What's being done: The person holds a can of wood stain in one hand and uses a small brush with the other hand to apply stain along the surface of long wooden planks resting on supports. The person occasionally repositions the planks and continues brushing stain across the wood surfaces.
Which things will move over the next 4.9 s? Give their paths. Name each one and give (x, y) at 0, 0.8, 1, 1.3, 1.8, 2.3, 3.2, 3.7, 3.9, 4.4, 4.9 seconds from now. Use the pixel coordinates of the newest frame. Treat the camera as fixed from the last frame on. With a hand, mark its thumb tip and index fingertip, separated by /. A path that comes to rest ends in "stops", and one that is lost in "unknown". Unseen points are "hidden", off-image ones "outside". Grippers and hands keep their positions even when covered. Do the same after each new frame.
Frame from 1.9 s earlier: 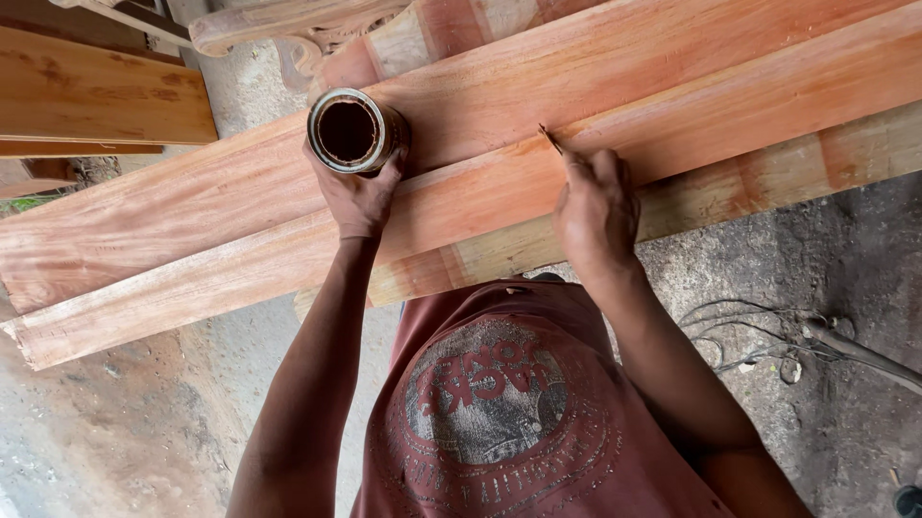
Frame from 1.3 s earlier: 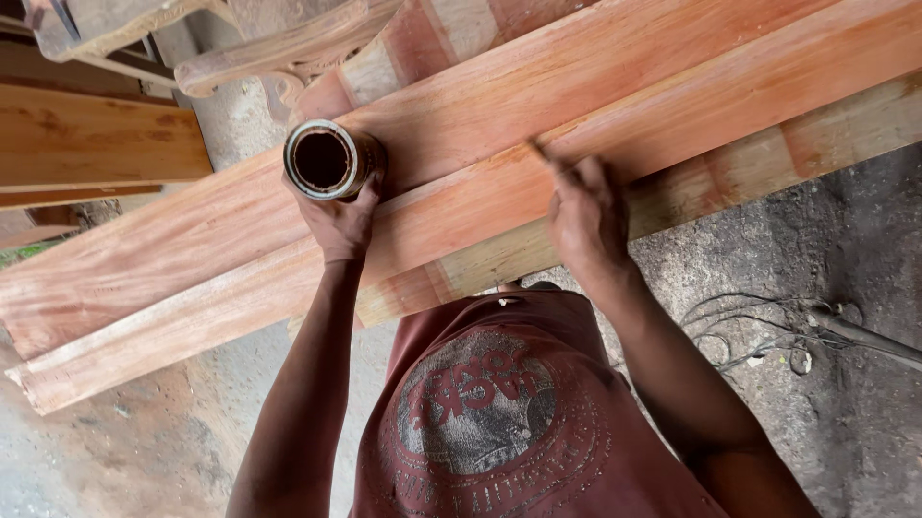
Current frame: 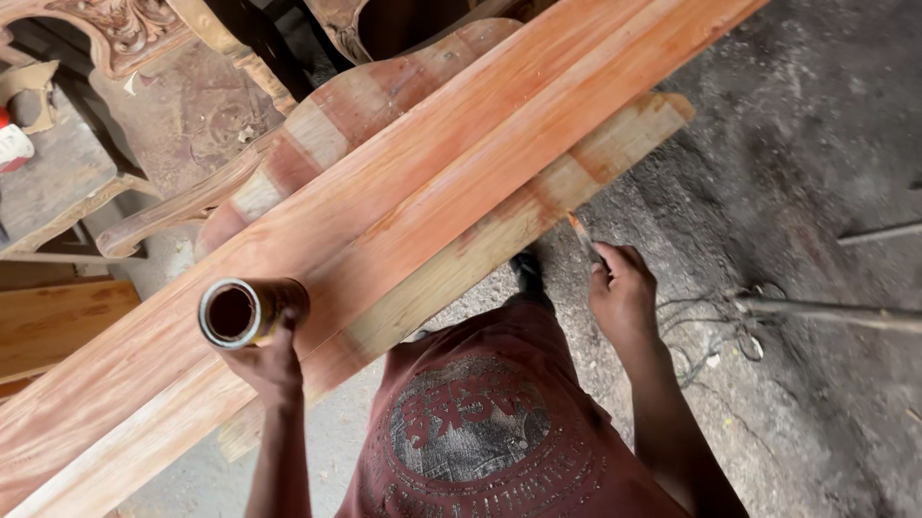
open metal can of wood stain: (246, 311) (400, 265) (399, 263) (404, 260) (414, 256) (438, 235) (476, 178) (481, 174) (482, 172) (481, 175) (492, 164)
small thin stain brush: (585, 237) (573, 114) (561, 119) (541, 121) (555, 99) (619, 103) (539, 99) (533, 110) (539, 104) (637, 42) (629, 38)
left hand: (291, 312)/(220, 300) (443, 258)/(378, 262) (441, 253)/(378, 259) (447, 258)/(381, 259) (453, 263)/(391, 253) (478, 235)/(423, 226) (516, 185)/(457, 174) (520, 184)/(458, 168) (520, 182)/(458, 164) (518, 184)/(465, 168) (534, 173)/(478, 157)
right hand: (595, 267)/(593, 248) (594, 141)/(580, 126) (582, 136)/(568, 119) (565, 136)/(551, 120) (567, 122)/(552, 103) (640, 114)/(630, 98) (563, 95)/(545, 88) (561, 115)/(541, 104) (566, 105)/(545, 97) (653, 55)/(637, 44) (653, 51)/(645, 35)

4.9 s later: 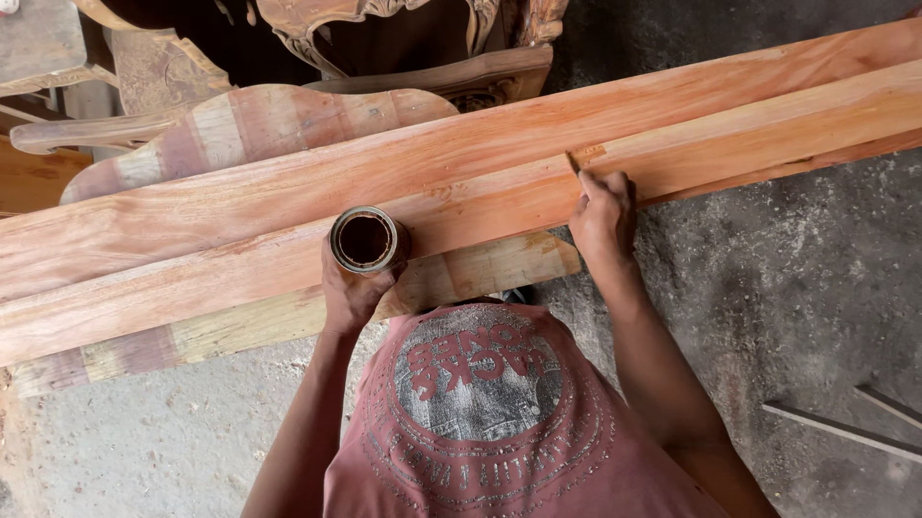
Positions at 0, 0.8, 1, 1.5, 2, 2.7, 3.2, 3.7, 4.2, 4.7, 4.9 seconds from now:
open metal can of wood stain: (367, 240) (368, 238) (367, 239) (368, 240) (359, 246) (358, 245) (354, 244) (424, 263) (429, 311) (447, 305) (459, 280)
small thin stain brush: (575, 167) (606, 161) (572, 172) (611, 155) (638, 210) (630, 217) (559, 239) (684, 207) (561, 171) (619, 250) (652, 239)
left hand: (404, 265)/(360, 227) (403, 265)/(359, 223) (403, 266)/(359, 225) (400, 268)/(357, 227) (396, 271)/(350, 231) (393, 273)/(349, 229) (385, 272)/(350, 230) (452, 289)/(406, 245) (465, 323)/(417, 295) (485, 331)/(442, 294) (500, 302)/(454, 264)
right hand: (590, 190)/(590, 171) (604, 183)/(599, 165) (602, 192)/(589, 165) (607, 178)/(600, 159) (641, 238)/(643, 213) (629, 248)/(625, 229) (584, 247)/(575, 226) (695, 228)/(692, 205) (585, 197)/(573, 176) (645, 274)/(640, 259) (673, 266)/(672, 250)

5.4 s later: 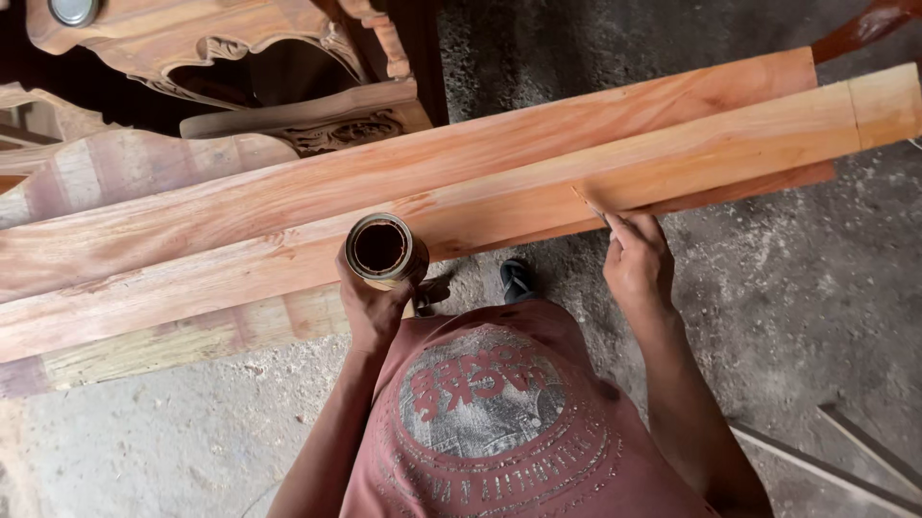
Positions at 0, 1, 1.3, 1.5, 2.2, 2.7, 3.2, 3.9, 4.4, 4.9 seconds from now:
open metal can of wood stain: (383, 249) (456, 219) (457, 217) (457, 216) (509, 209) stops
small thin stain brush: (592, 206) (552, 182) (548, 178) (549, 180) (698, 142) (669, 152) (664, 156) (685, 155) (691, 154) (708, 140)
left hand: (414, 270)/(356, 233) (482, 245)/(429, 194) (483, 241)/(430, 192) (483, 241)/(431, 192) (531, 238)/(488, 167) (529, 233)/(489, 168) (527, 235)/(489, 170) (526, 232)/(488, 169) stops
right hand: (614, 232)/(608, 210) (576, 208)/(569, 188) (570, 204)/(560, 185) (576, 202)/(568, 183) (710, 175)/(708, 148) (678, 186)/(680, 163) (683, 184)/(677, 159) (696, 182)/(693, 158) (711, 181)/(705, 153) (707, 170)/(704, 145)

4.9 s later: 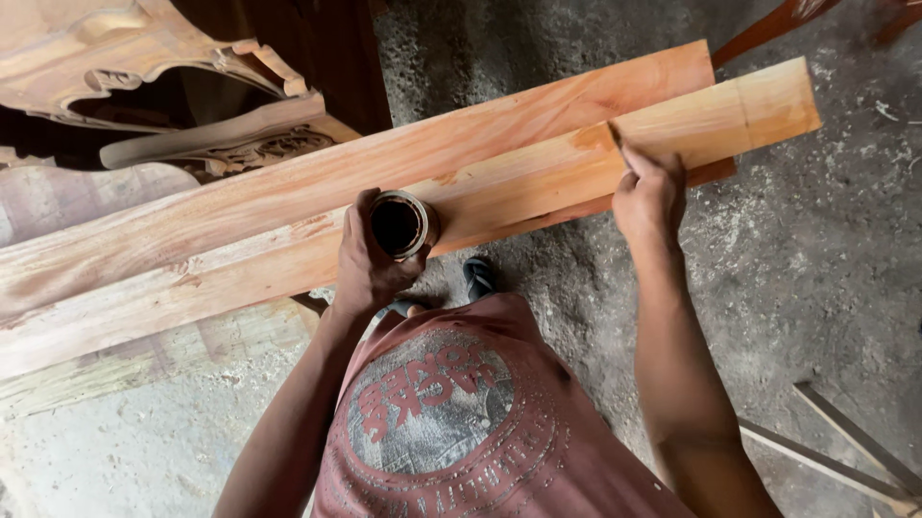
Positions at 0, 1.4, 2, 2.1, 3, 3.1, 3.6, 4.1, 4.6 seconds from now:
small thin stain brush: (618, 140) (616, 141) (572, 157) (567, 162) (596, 146) (609, 141) (592, 151) (593, 149) (539, 194)
right hand: (620, 171)/(615, 146) (619, 170)/(622, 146) (592, 187)/(586, 157) (590, 191)/(582, 167) (617, 175)/(604, 151) (630, 169)/(619, 146) (602, 186)/(596, 160) (604, 188)/(602, 159) (565, 219)/(553, 198)

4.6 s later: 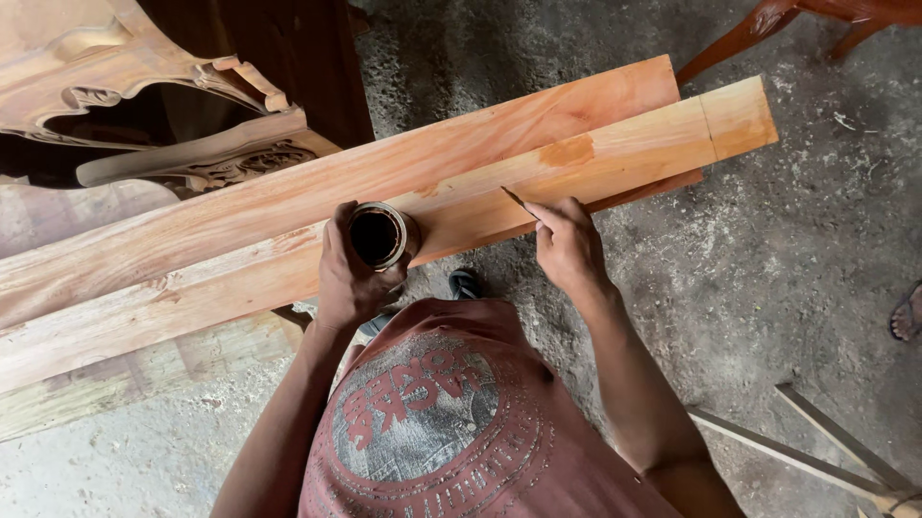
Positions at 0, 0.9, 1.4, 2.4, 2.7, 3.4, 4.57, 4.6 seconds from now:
open metal can of wood stain: (382, 236) (384, 236) (381, 237) (341, 313) (308, 339) outside (11, 511) (3, 507)
small thin stain brush: (519, 201) (663, 138) (691, 128) (459, 224) (417, 225) (270, 422) (79, 379) (82, 372)
left hand: (406, 258)/(352, 202) (408, 258)/(354, 203) (406, 256)/(351, 202) (373, 330)/(303, 296) (345, 351)/(273, 327) outside (31, 502)/outside (26, 499)/outside
right hand: (545, 225)/(532, 204) (661, 158)/(664, 133) (697, 150)/(689, 122) (481, 229)/(468, 217) (437, 226)/(425, 217) (285, 412)/(268, 409) (83, 374)/(79, 368) (87, 367)/(84, 360)

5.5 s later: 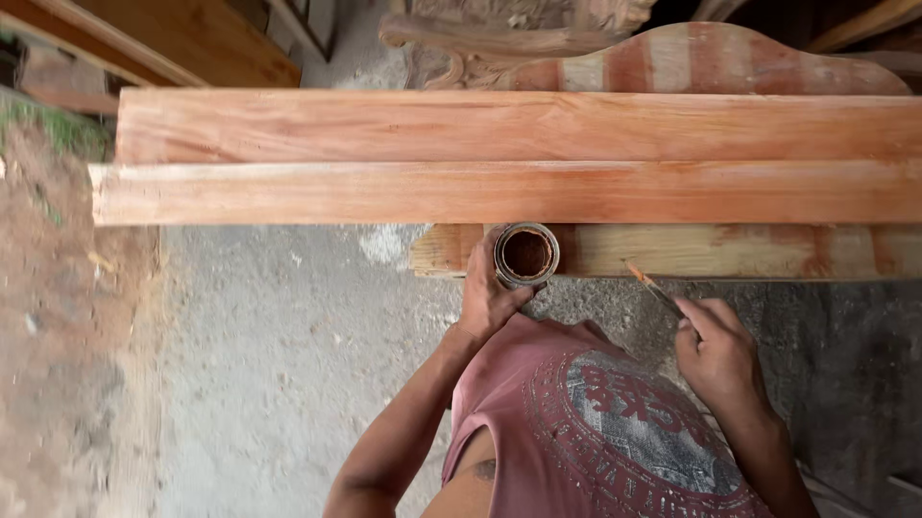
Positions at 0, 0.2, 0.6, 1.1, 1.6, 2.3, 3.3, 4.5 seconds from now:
open metal can of wood stain: (527, 255) (523, 289) (463, 387) (324, 315) (123, 232) (92, 184) (78, 196) (60, 201)
small thin stain brush: (654, 289) (619, 330) (487, 406) (353, 335) (310, 228) (316, 213) (328, 213) (195, 209)
left hand: (539, 287)/(503, 227) (521, 325)/(500, 256) (456, 411)/(451, 355) (327, 343)/(297, 281) (139, 262)/(102, 198) (111, 223)/(74, 156) (100, 234)/(59, 169) (87, 234)/(39, 178)
right hand: (683, 322)/(677, 293) (655, 369)/(646, 338) (502, 431)/(497, 406) (395, 358)/(390, 343) (326, 253)/(321, 231) (326, 255)/(320, 228) (323, 248)/(332, 228) (215, 235)/(205, 212)

